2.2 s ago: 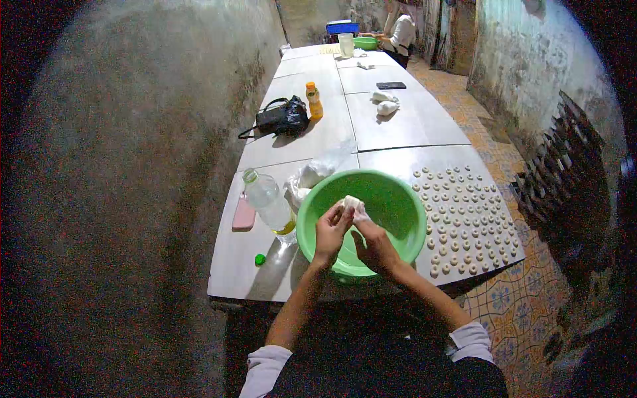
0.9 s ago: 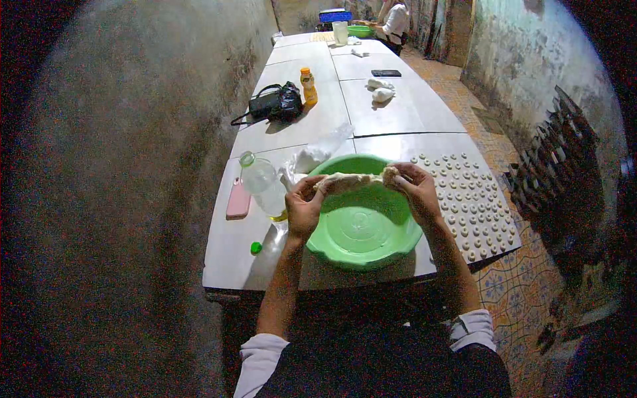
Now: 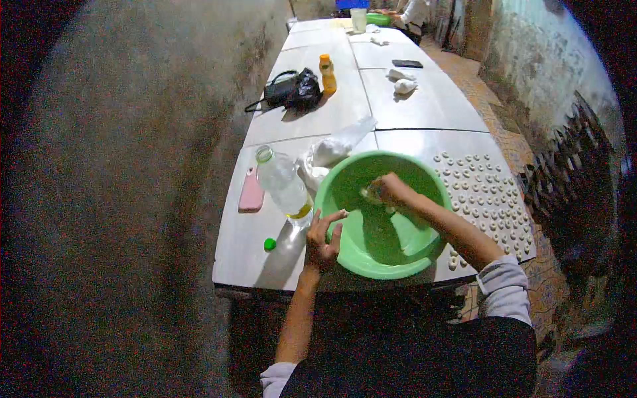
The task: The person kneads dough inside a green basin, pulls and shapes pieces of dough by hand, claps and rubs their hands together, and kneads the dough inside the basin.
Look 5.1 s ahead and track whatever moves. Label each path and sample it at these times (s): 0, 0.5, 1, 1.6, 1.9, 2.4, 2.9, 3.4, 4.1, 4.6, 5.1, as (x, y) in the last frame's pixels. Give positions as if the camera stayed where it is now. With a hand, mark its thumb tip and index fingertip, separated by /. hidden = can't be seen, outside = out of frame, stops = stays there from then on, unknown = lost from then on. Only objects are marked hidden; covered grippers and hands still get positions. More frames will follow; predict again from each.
lump of white dough: (372, 196) (364, 250) (382, 224) (385, 200) (396, 202) (373, 240) (399, 232) (364, 232) (378, 206) hidden hidden
green plastic basin: (382, 214) (389, 222) (395, 223) (396, 207) (395, 207) (388, 201) (384, 206) (387, 212) stops
left hand: (339, 221)/(342, 210) (339, 224)/(340, 209) (339, 225)/(339, 192) (342, 208)/(331, 174) (339, 207)/(329, 170) (332, 207)/(323, 172) (335, 217)/(310, 186) (335, 231)/(314, 202) (375, 181)/(386, 175) (365, 174)/(394, 168) (367, 181)/(399, 175)
right hand: (374, 195)/(368, 190) (373, 249)/(369, 247) (382, 223)/(374, 215) (387, 200)/(382, 196) (404, 206)/(395, 195) (381, 240)/(369, 237) (397, 241)/(400, 239) (369, 218)/(359, 217) (401, 202)/(398, 189) (360, 194)/(372, 153) (363, 170)/(376, 141)

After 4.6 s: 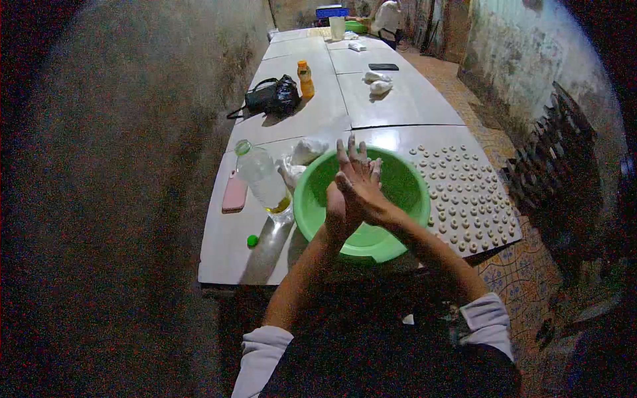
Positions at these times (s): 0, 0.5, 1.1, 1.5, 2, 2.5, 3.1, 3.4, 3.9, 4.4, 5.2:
lump of white dough: hidden hidden (345, 196) (344, 192) (337, 187) (343, 191) (350, 195) hidden hidden hidden (353, 180)
left hand: (336, 161)/(365, 154) (341, 171)/(372, 164) (317, 169)/(355, 169) (307, 169)/(345, 165) (310, 171)/(349, 159) (343, 168)/(375, 160) (338, 169)/(380, 172) (316, 164)/(354, 155) (329, 164)/(348, 156) (332, 175)/(355, 167) (336, 175)/(354, 168)
right hand: (331, 176)/(341, 139) (335, 158)/(347, 131) (347, 137)/(356, 114) (350, 144)/(350, 126) (353, 191)/(353, 178) (349, 160)/(356, 143) (358, 149)/(378, 129) (345, 157)/(368, 130) (331, 165)/(359, 135) (344, 161)/(360, 129) (362, 177)/(361, 160)

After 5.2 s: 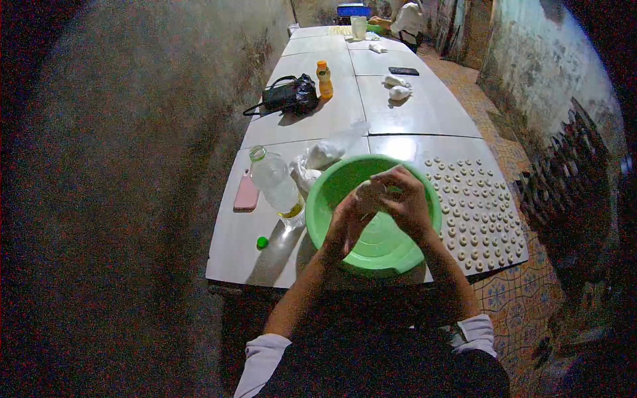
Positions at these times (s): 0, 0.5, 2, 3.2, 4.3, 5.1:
lump of white dough: (367, 195) (374, 209) (371, 209) (372, 209) (370, 205) (397, 183)
left hand: (350, 190)/(369, 181) (361, 203)/(363, 201) (354, 203)/(354, 199) (370, 207)/(374, 198) (357, 197)/(368, 194) (313, 194)/(325, 184)
right hand: (376, 193)/(376, 177) (393, 201)/(391, 192) (394, 205)/(387, 200) (380, 213)/(380, 195) (387, 208)/(379, 191) (402, 151)/(398, 170)

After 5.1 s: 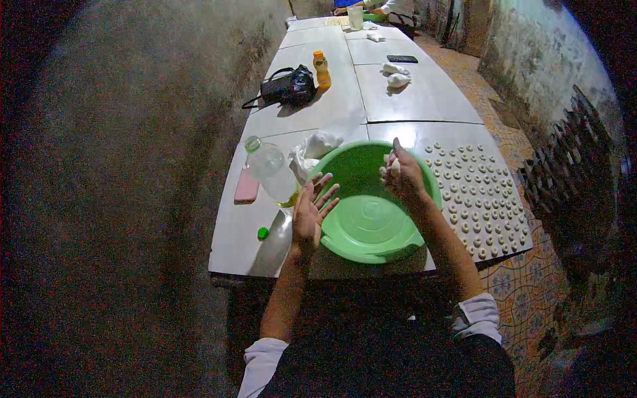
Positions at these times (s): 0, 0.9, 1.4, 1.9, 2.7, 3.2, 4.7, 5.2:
lump of white dough: (393, 168) (350, 200) (350, 200) (354, 204) (356, 174) (338, 196) hidden (347, 225)
left hand: (308, 182)/(321, 172) (332, 205)/(331, 192) (333, 208)/(332, 195) (326, 208)/(326, 196) (316, 221)/(322, 213) (310, 227)/(321, 222) (334, 227)/(328, 219) (336, 225)/(332, 217)
right hand: (398, 136)/(394, 155) (350, 166)/(355, 165) (351, 172)/(356, 184) (344, 195)/(348, 202) (362, 176)/(359, 171) (348, 205)/(336, 194) (392, 218)/(394, 216) (350, 209)/(347, 213)

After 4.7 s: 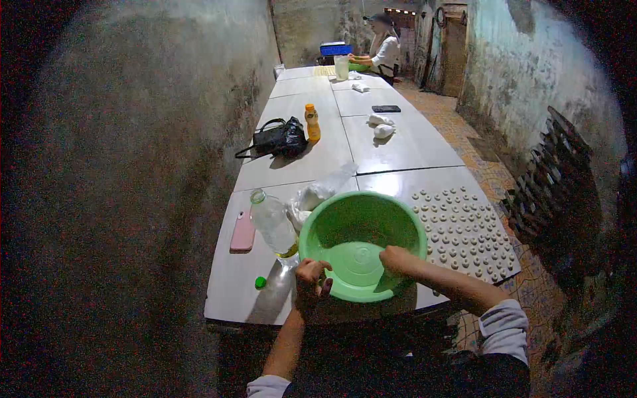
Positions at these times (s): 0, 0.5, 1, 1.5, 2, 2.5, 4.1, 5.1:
lump of white dough: hidden (347, 271) (383, 237) (381, 236) (369, 234) (382, 241) hidden hidden
left hand: (335, 274)/(328, 267) (338, 272)/(332, 265) (370, 230)/(374, 219) (369, 235)/(366, 230) (360, 232)/(365, 225) (375, 238)/(368, 226) (330, 227)/(374, 229) (341, 226)/(363, 217)
right hand: (386, 263)/(388, 260) (348, 257)/(345, 261) (396, 235)/(386, 227) (392, 239)/(392, 226) (381, 255)/(379, 249) (382, 247)/(383, 229) (364, 235)/(363, 218) (342, 239)/(348, 210)

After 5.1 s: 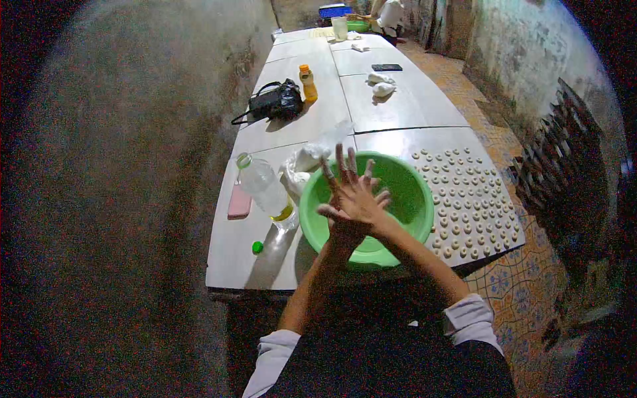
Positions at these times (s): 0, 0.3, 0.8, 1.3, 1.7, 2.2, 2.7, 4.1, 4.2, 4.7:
lump of white dough: hidden (351, 213) (349, 214) (336, 211) (347, 209) (348, 213) (337, 213) hidden hidden hidden
left hand: (332, 187)/(355, 177) (333, 192)/(365, 187) (328, 189)/(363, 186) (310, 189)/(345, 181) (313, 186)/(356, 177) (314, 187)/(362, 177) (305, 185)/(352, 173) (343, 180)/(372, 169) (343, 179)/(371, 171) (355, 197)/(372, 187)
right hand: (333, 201)/(339, 170) (340, 184)/(354, 131) (343, 163)/(354, 119) (361, 161)/(374, 113) (399, 152)/(385, 109) unknown

